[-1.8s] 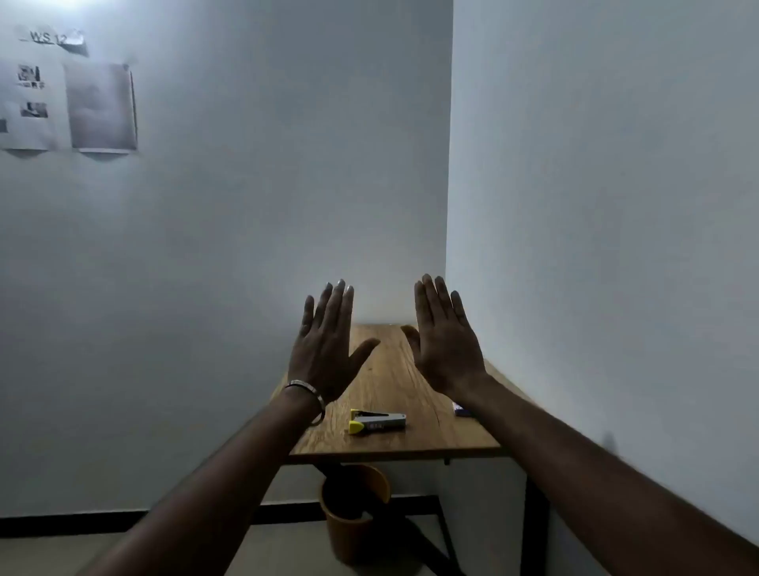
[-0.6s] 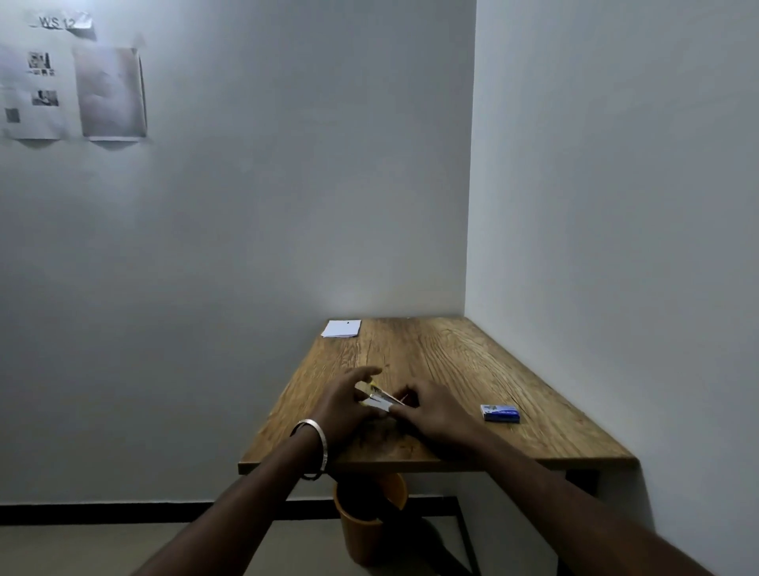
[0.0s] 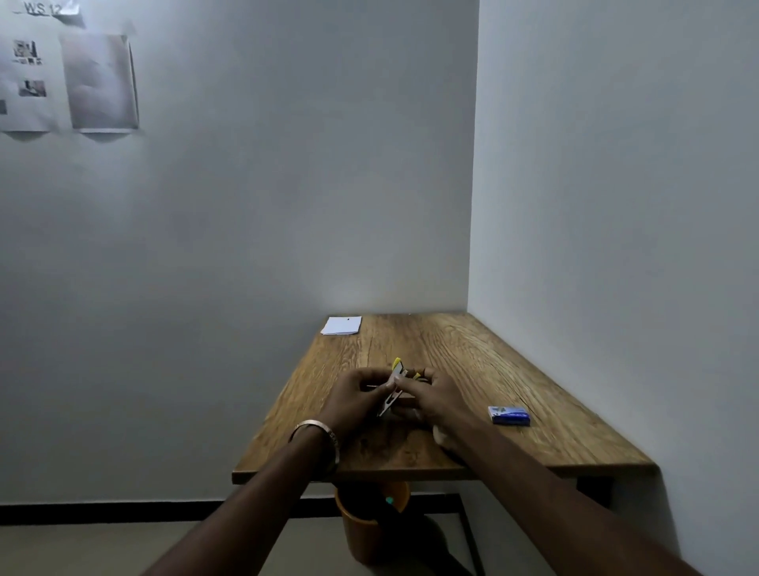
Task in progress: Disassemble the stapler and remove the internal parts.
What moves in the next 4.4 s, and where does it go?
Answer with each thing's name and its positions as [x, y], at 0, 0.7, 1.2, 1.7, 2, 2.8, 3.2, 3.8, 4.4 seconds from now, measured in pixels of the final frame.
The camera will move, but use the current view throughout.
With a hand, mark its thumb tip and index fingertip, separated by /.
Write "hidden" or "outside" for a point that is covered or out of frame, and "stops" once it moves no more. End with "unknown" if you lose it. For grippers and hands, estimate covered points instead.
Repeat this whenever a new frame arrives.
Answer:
yellow and silver stapler: [396, 384] [386, 393] [387, 403] [386, 409] [388, 411] [414, 406] stops
left hand: [395, 381]/[404, 376] [380, 373]/[384, 379] [366, 384]/[359, 371] [360, 413]/[356, 410] [363, 416]/[358, 411] [412, 401]/[421, 396] [414, 398]/[405, 393] [403, 393]/[408, 390] [407, 396]/[414, 394]
right hand: [392, 381]/[396, 378] [407, 378]/[404, 384] [424, 390]/[422, 389] [426, 398]/[423, 392] stops

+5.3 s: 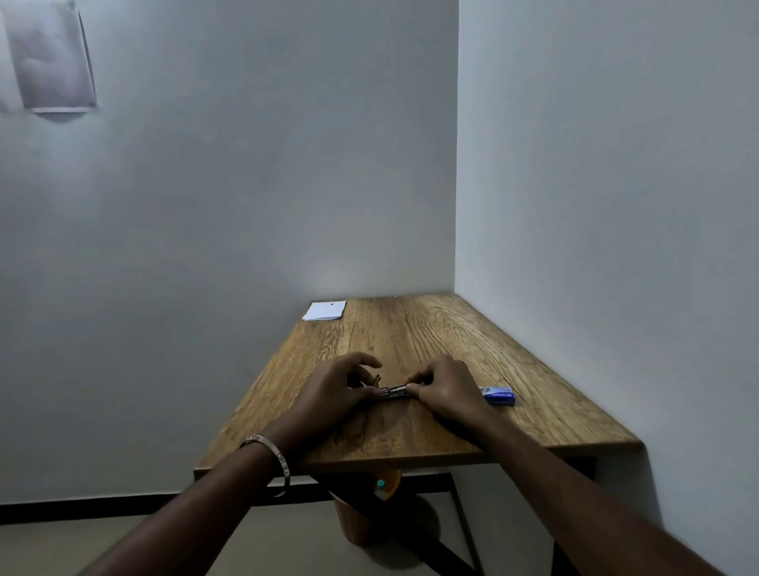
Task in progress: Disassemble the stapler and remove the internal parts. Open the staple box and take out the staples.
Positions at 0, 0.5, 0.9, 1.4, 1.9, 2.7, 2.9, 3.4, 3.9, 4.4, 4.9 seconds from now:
yellow and silver stapler: [385, 392] [374, 388] [385, 392] [385, 393] [382, 392] [396, 355] [394, 351] [376, 369] [379, 386] [378, 386] [326, 395]
blue staple box: [498, 395] [498, 395] [498, 395] [498, 395] [498, 395] [498, 395] [498, 395] [498, 395] [498, 395] [498, 395] [472, 396]
short metal staple strip: hidden hidden hidden hidden hidden [400, 371] [399, 368] [436, 372] [467, 376] [474, 374] hidden
left hand: [378, 394]/[381, 364] [378, 393]/[380, 368] [380, 393]/[378, 380] [379, 398]/[378, 380] [379, 398]/[377, 382] [382, 361]/[391, 365] [382, 357]/[384, 357] [372, 375]/[368, 366] [375, 385]/[371, 372] [379, 385]/[369, 359] [399, 400]/[402, 397]
right hand: [408, 383]/[406, 375] [387, 379]/[381, 365] [416, 391]/[405, 381] [409, 389]/[397, 386] [394, 384]/[383, 378] [420, 350]/[385, 342] [427, 339]/[385, 340] [424, 374]/[422, 376] [476, 370]/[465, 375] [468, 367]/[461, 357] [465, 402]/[458, 382]

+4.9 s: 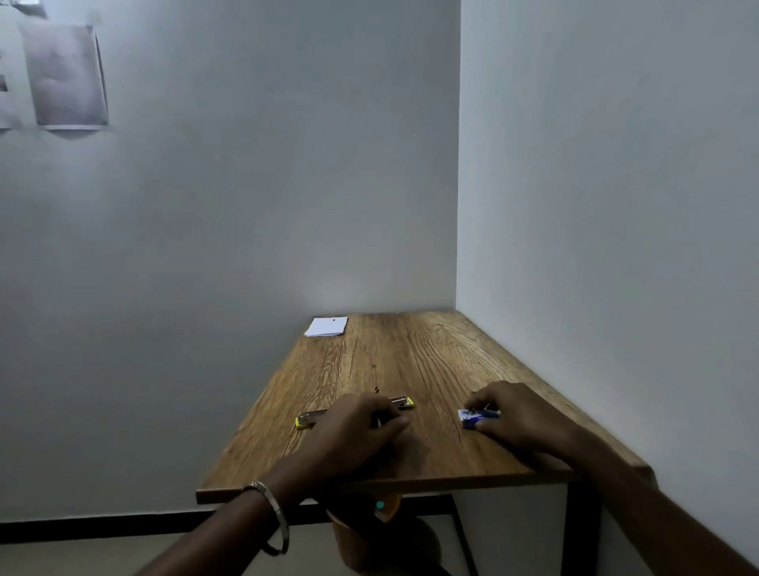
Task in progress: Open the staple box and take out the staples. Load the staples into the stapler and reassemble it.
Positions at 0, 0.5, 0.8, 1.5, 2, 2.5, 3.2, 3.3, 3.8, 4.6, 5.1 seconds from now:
yellow and silver stapler: [332, 414] [332, 414] [332, 414] [332, 414] [332, 414] [332, 414] [332, 414] [332, 414] [332, 414] [360, 410] [357, 410]
blue staple box: [478, 418] [426, 422] stops
short metal staple strip: hidden hidden hidden hidden hidden hidden [441, 413] [438, 405] [428, 402] [380, 399] [377, 401]
left hand: [403, 420]/[406, 416] [402, 421]/[410, 417] [410, 425]/[413, 420] [412, 427]/[410, 414] [412, 426]/[410, 413] [412, 426]/[410, 411] [412, 427]/[410, 412] [412, 427]/[411, 411] [375, 387]/[375, 386] [356, 408]/[350, 401] [356, 408]/[350, 403]
right hand: [469, 422]/[461, 402] [426, 425]/[417, 398] [425, 427]/[414, 399] [440, 430]/[425, 397] [451, 422]/[441, 408] [441, 419]/[434, 415] [440, 411]/[438, 399] [439, 400]/[429, 390] [423, 397]/[427, 397] [384, 398]/[378, 394] [382, 403]/[380, 393]

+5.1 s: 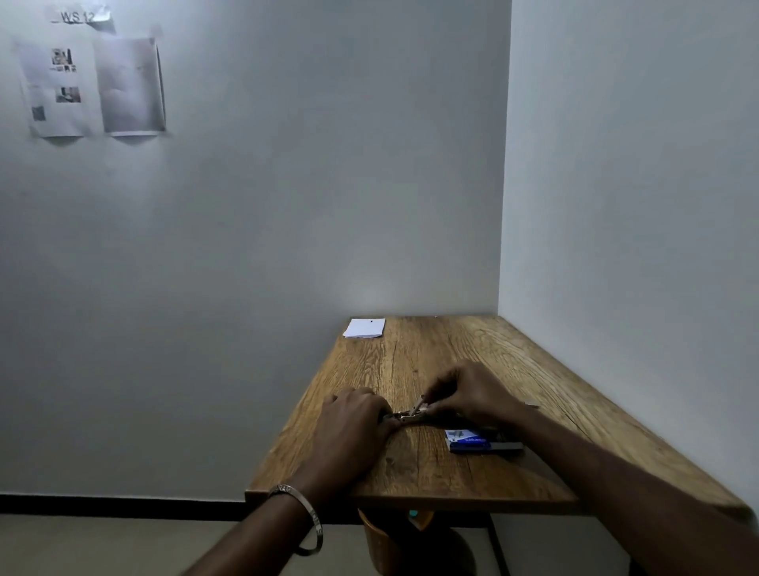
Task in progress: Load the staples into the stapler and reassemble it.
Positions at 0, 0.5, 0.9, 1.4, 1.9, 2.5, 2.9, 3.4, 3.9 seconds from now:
right hand: [428, 411]/[426, 401] [432, 412]/[430, 408] [431, 415]/[417, 410] [452, 410]/[443, 407] [437, 392]/[429, 382] [432, 407]/[426, 403] [432, 410]/[428, 407] [445, 410]/[437, 396] [452, 417]/[440, 406]

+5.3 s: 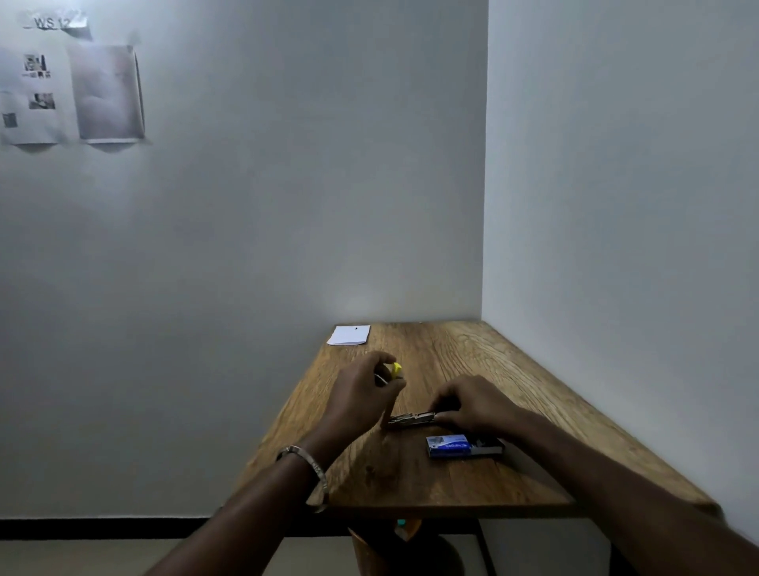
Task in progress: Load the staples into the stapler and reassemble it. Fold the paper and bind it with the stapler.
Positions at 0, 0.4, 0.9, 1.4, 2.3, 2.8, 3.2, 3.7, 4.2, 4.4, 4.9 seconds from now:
yellow and silver stapler: [401, 406] [419, 403] [408, 401] [398, 393] [424, 392] [443, 383] [449, 387] [451, 370] [436, 395] stops
left hand: [404, 379]/[395, 358] [412, 405]/[417, 385] [420, 412]/[410, 405] [416, 394]/[409, 394] [382, 369]/[393, 393] [378, 370]/[392, 399] [380, 371]/[393, 399] [382, 374]/[394, 401] [382, 374]/[395, 402] [382, 375]/[395, 401] [389, 383]/[387, 393]
right hand: [436, 416]/[428, 408] [440, 418]/[425, 401] [433, 398]/[432, 404] [399, 360]/[394, 384] [408, 351]/[400, 385] [435, 339]/[418, 375] [439, 343]/[424, 378] [464, 320]/[425, 359] [430, 408]/[433, 390] [436, 412]/[436, 392] [425, 405]/[428, 380]

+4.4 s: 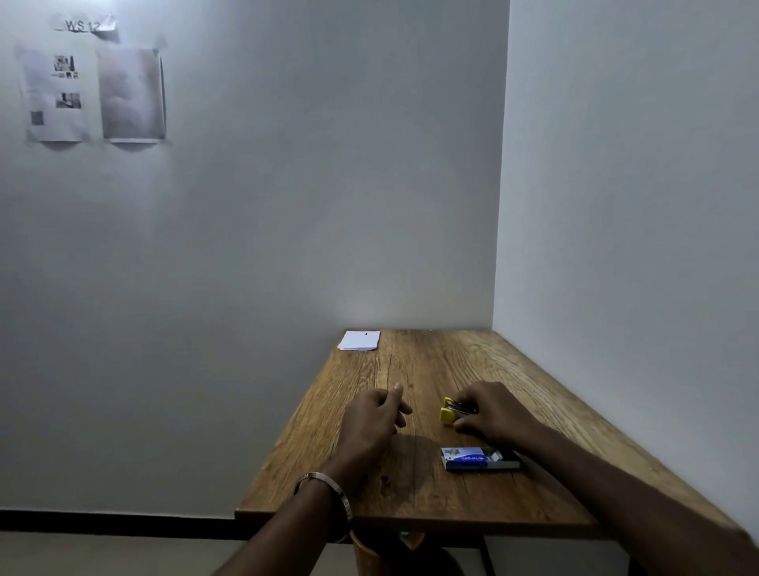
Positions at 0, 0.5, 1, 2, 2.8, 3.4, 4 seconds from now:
small stack of white paper: [359, 341] [359, 341] [359, 341] [359, 335] [359, 339] [363, 360] [364, 390]
left hand: [398, 383]/[410, 410] [405, 392]/[402, 401] [381, 389]/[374, 364] [363, 349]/[354, 346] [363, 359]/[356, 362] [366, 380]/[357, 386] [366, 411]/[366, 412]
right hand: [451, 423]/[451, 402] [440, 415]/[442, 389] [398, 385]/[401, 358] [366, 349]/[367, 338] [373, 360]/[369, 349] [386, 388]/[376, 376] [399, 422]/[407, 433]

